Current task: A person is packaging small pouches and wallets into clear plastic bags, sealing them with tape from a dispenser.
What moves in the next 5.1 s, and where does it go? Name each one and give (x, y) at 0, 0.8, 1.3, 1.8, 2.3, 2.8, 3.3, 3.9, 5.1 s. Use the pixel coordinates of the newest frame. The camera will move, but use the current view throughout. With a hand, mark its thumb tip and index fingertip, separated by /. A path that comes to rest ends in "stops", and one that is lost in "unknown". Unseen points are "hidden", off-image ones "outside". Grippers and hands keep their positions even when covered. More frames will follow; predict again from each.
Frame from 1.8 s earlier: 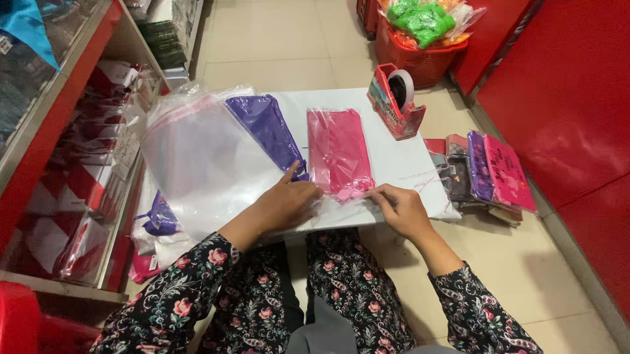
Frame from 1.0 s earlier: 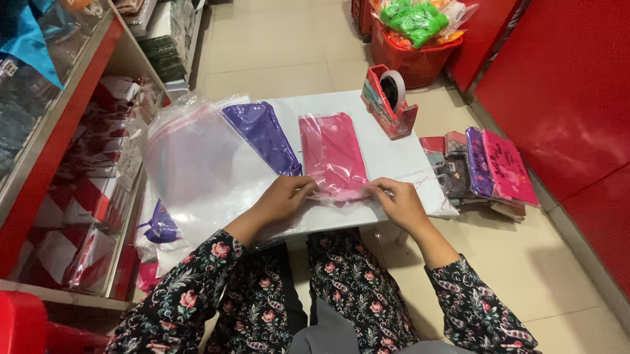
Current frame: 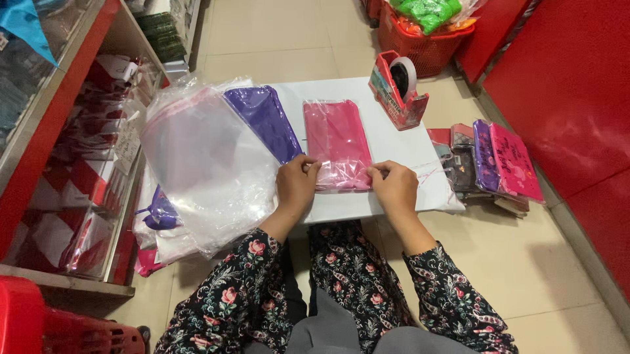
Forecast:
left hand: (319, 165)/(316, 165) (314, 169)/(309, 150) (312, 173)/(309, 157) (309, 171)/(309, 166) (307, 172)/(303, 161) (335, 186)/(348, 176) (329, 190)/(349, 173) (357, 195)/(359, 160) (363, 185)/(368, 173)
right hand: (371, 170)/(374, 169) (373, 171)/(376, 173) (374, 171)/(376, 172) (372, 170)/(380, 170) (370, 176)/(356, 172) (375, 180)/(357, 172) (370, 167)/(390, 145) (369, 164)/(384, 143) (412, 93)/(417, 97)

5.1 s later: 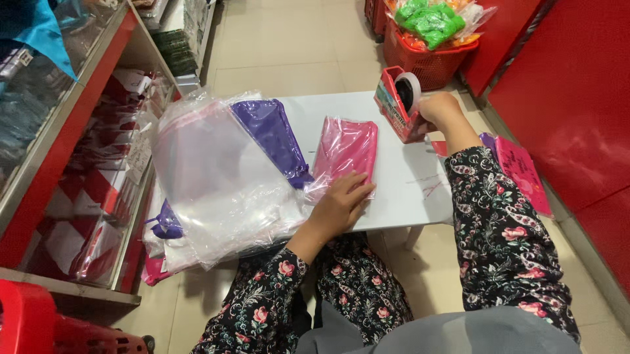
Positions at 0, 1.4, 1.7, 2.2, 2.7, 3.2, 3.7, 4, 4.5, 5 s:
left hand: (370, 199)/(375, 187) (358, 190)/(362, 178) (358, 192)/(363, 180) (356, 190)/(364, 180) (356, 185)/(359, 171) (353, 182)/(353, 174) (355, 182)/(356, 175) (356, 185)/(354, 177) (320, 168)/(290, 154) (324, 177)/(328, 178)
right hand: (418, 109)/(423, 113) (413, 128)/(416, 130) (379, 161)/(377, 153) (366, 173)/(368, 144) (363, 174)/(374, 148) (358, 180)/(381, 148) (359, 184)/(383, 151) (361, 184)/(351, 167) (375, 176)/(379, 168) (366, 199)/(368, 193)

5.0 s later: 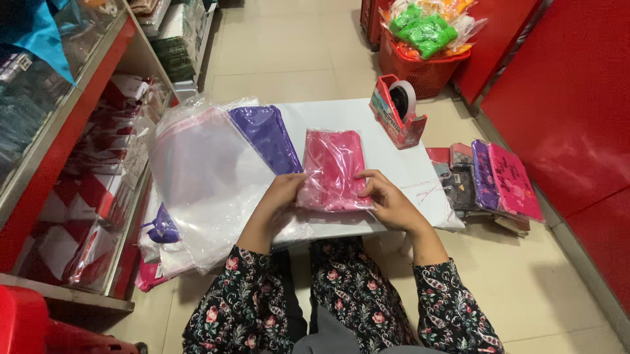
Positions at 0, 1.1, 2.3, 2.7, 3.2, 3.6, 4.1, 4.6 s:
left hand: (319, 183)/(323, 184) (307, 175)/(313, 185) (306, 176)/(311, 183) (308, 175)/(313, 186) (307, 185)/(309, 192) (310, 186)/(314, 187) stops
right hand: (361, 205)/(362, 198) (422, 113)/(421, 118) (418, 121)/(418, 127) (414, 124)/(416, 132) (329, 179)/(325, 176) (319, 184)/(289, 157) (317, 181)/(283, 156) (338, 176)/(324, 173)

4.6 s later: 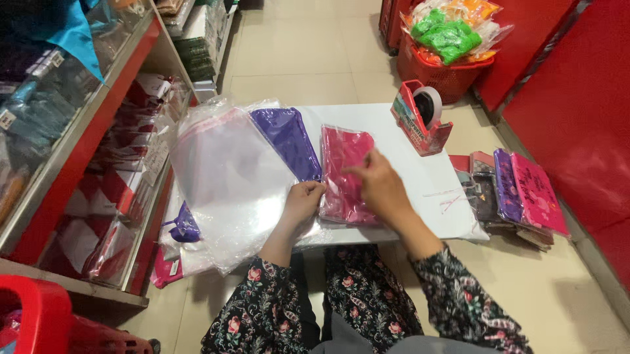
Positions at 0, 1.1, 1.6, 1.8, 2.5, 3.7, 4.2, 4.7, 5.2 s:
left hand: (328, 188)/(333, 192) (336, 198)/(322, 177) (335, 204)/(339, 184) (334, 207)/(344, 191) (330, 207)/(350, 200) (331, 209)/(347, 201) (331, 209)/(341, 204) (332, 209)/(343, 196) (300, 179)/(301, 159)
right hand: (359, 179)/(344, 175) (445, 125)/(457, 120) (435, 122)/(454, 123) (436, 117)/(435, 119) (443, 128)/(442, 135) (358, 192)/(358, 191) (351, 188)/(324, 178) (366, 166)/(349, 141) (325, 221)/(326, 209)

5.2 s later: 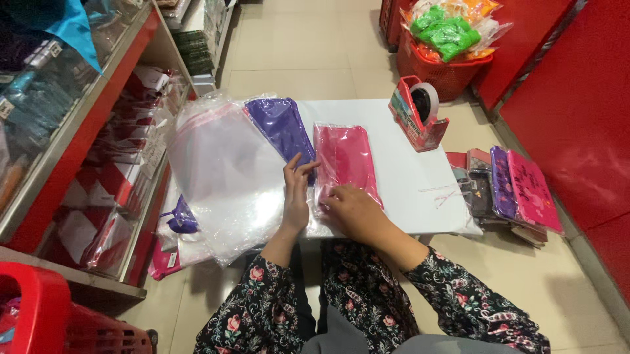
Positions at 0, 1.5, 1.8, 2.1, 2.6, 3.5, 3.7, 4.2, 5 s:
pink pouch in clear plastic bag: (346, 171) (341, 160) (336, 152) (333, 151) (333, 153) (324, 151) (323, 151) (323, 150) (326, 156)
left hand: (299, 175)/(299, 155) (366, 158)/(376, 148) (361, 157)/(367, 153) (363, 152)/(368, 153) (365, 159)/(369, 160) (356, 159)/(362, 161) (357, 159)/(362, 162) (357, 162)/(363, 163) (362, 172)/(367, 173)
right hand: (323, 216)/(324, 204) (407, 161)/(399, 158) (442, 130)/(445, 122) (435, 121)/(435, 125) (432, 115)/(435, 121) (444, 125)/(444, 133) (443, 125)/(444, 132) (436, 140)/(437, 140) (386, 166)/(417, 142)

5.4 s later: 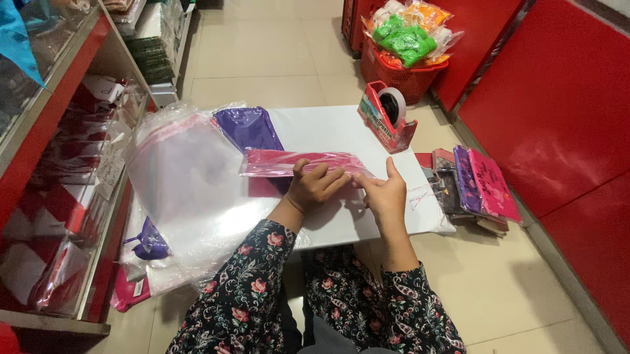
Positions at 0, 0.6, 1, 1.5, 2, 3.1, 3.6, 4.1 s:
pink pouch in clear plastic bag: (305, 164) (306, 165) (305, 164) (317, 163) (334, 152) (357, 123) (354, 105) (358, 164)
left hand: (344, 177)/(346, 178) (342, 177)/(347, 176) (342, 176)/(348, 175) (335, 175)/(330, 157) (279, 129)/(280, 129) (267, 136)/(266, 129) (89, 237)/(91, 230) (73, 281)/(84, 277)
right hand: (356, 176)/(390, 161) (360, 177)/(390, 151) (355, 174)/(356, 173) (367, 164)/(371, 167) (384, 141)/(384, 129) (407, 113)/(399, 103) (388, 106)/(386, 101) (369, 164)/(376, 151)

